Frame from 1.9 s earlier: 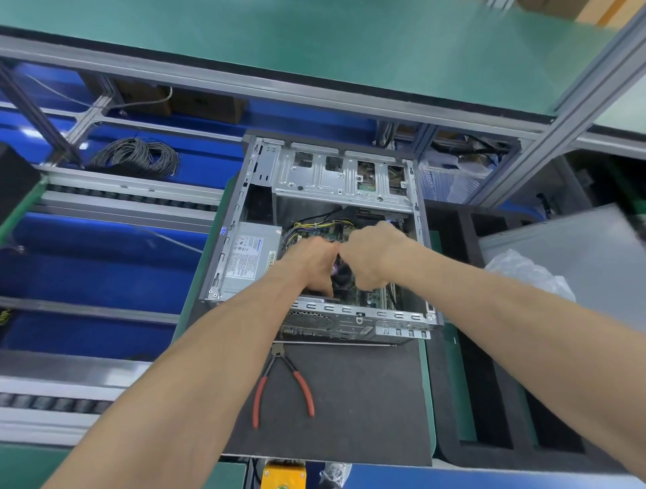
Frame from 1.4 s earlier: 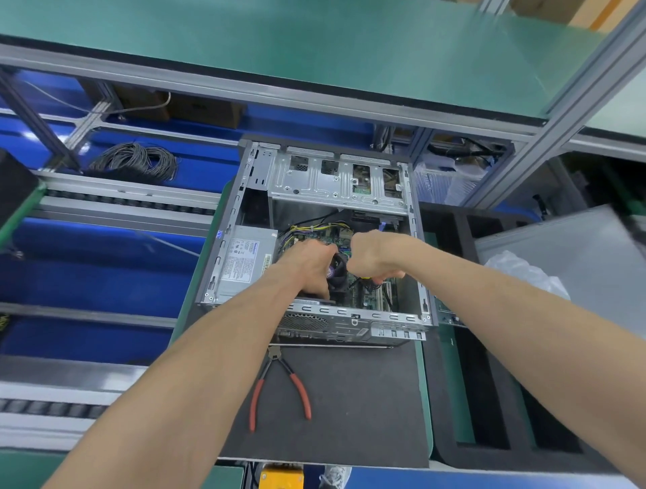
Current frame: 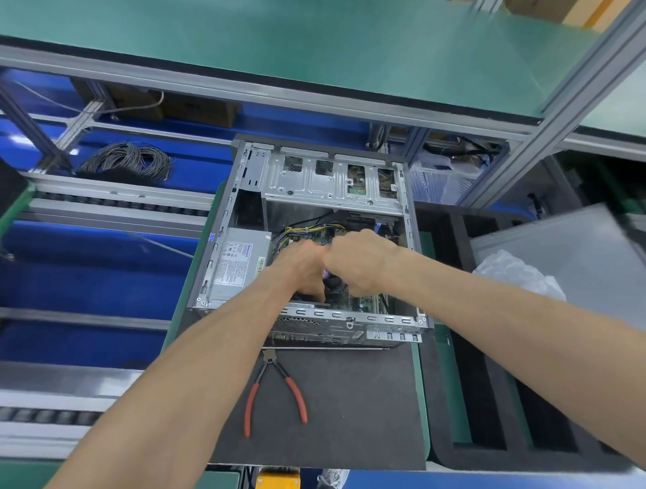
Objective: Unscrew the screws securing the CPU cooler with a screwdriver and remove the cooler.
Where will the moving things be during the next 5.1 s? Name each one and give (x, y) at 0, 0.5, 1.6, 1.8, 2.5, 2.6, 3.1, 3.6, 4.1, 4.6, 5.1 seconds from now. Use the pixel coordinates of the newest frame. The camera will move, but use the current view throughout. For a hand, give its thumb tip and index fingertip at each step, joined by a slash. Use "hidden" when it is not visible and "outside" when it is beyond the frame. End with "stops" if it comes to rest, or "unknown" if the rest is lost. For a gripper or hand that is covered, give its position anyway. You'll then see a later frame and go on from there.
yellow and black screwdriver: hidden hidden hidden hidden (379, 257) (378, 259) (368, 266) (364, 264) (361, 262) (357, 260) (355, 264)
left hand: (323, 300)/(319, 274) (326, 300)/(319, 277) (321, 300)/(321, 267) (322, 300)/(321, 265) (334, 308)/(332, 258) (336, 309)/(339, 259) (337, 310)/(345, 270) (340, 308)/(350, 264) (356, 286)/(359, 279) (364, 280)/(365, 278) (369, 282)/(374, 273)
right hand: (347, 272)/(341, 267) (342, 272)/(336, 265) (346, 255)/(349, 257) (355, 261)/(355, 261) (380, 256)/(376, 257) (381, 255)/(377, 259) (372, 260)/(366, 262) (343, 258)/(351, 251) (349, 270)/(347, 254) (353, 260)/(367, 262) (349, 257)/(368, 256)

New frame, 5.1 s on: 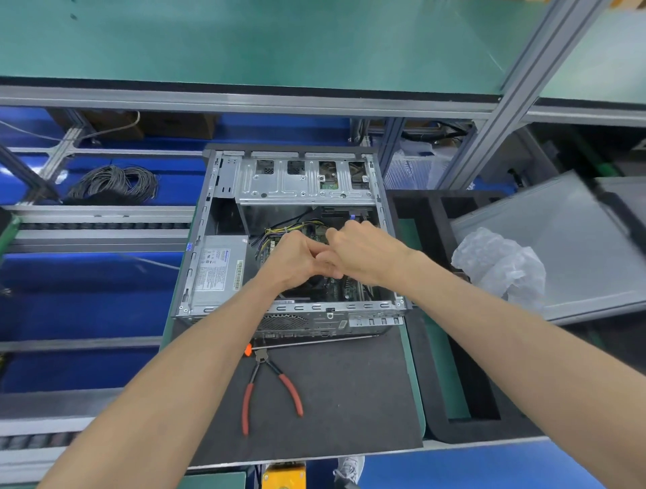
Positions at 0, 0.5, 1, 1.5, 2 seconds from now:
yellow and black screwdriver: (328, 255) (327, 259) (324, 256) (316, 234) (274, 247)
left hand: (344, 271)/(347, 261) (333, 280)/(326, 267) (313, 298)/(312, 253) (302, 271)/(307, 238) (279, 271)/(268, 260)
right hand: (321, 249)/(340, 246) (321, 262)/(318, 240) (313, 243)/(323, 236) (308, 227)/(315, 225) (264, 245)/(270, 236)

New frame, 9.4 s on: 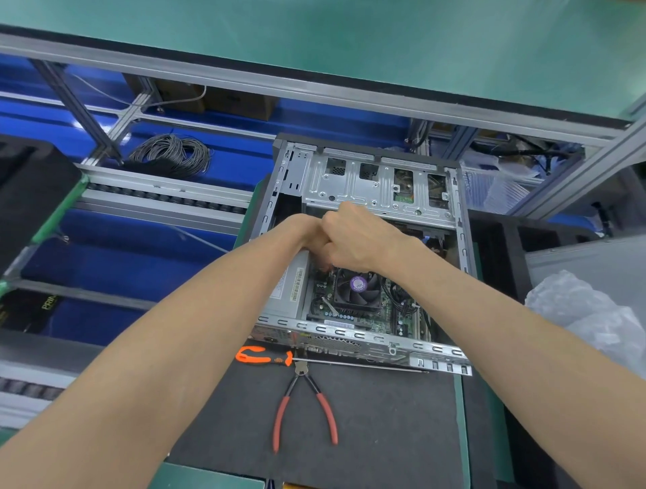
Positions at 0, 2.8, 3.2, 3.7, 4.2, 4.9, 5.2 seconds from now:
yellow and black screwdriver: hidden hidden hidden (335, 249) (356, 232) (424, 272) (424, 266)
right hand: (332, 243)/(341, 238) (348, 253)/(336, 259) (332, 244)/(333, 250) (338, 249)/(335, 251) (352, 224)/(345, 204) (344, 312)/(360, 268) (346, 313)/(361, 271)

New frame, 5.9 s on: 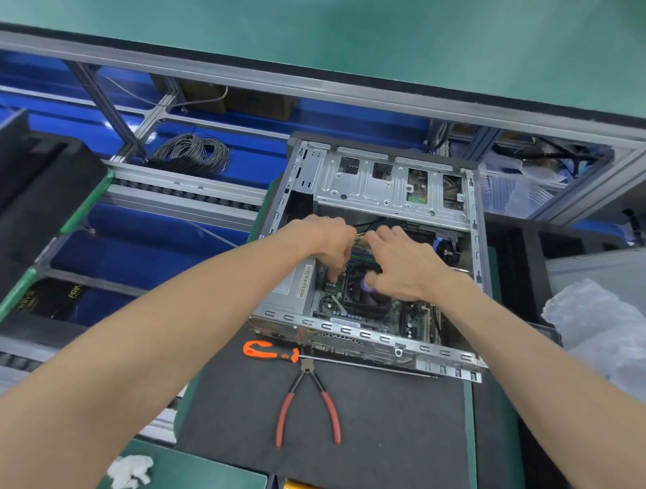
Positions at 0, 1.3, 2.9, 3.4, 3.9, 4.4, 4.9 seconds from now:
yellow and black screwdriver: (456, 270) (352, 262) hidden hidden (387, 240) (395, 244) (444, 276)
right hand: (366, 275)/(367, 244) (328, 265)/(351, 253) (330, 271)/(345, 269) (331, 272)/(344, 270) (386, 239)/(381, 229) (390, 252)/(377, 234) (374, 299)/(374, 260)

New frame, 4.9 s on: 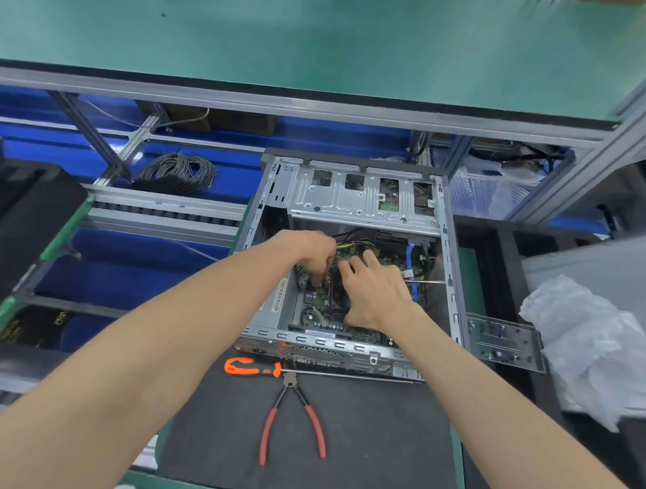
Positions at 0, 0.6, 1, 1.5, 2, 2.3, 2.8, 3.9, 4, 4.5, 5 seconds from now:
left hand: (313, 278)/(318, 272) (309, 264)/(319, 259) (306, 284)/(323, 261) (309, 283)/(323, 268) (305, 282)/(309, 262) (305, 280)/(299, 274) (309, 290)/(301, 263) (309, 283)/(305, 262) (309, 286)/(306, 263) (310, 286)/(305, 264) (303, 273)/(305, 256)
right hand: (350, 308)/(348, 269) (348, 308)/(350, 274) (349, 309)/(351, 276) (341, 308)/(349, 272) (346, 311)/(351, 274) (345, 311)/(349, 271) (347, 313)/(349, 273) (344, 314)/(348, 272) (344, 313)/(348, 272) (343, 315)/(349, 269) (340, 320)/(348, 269)

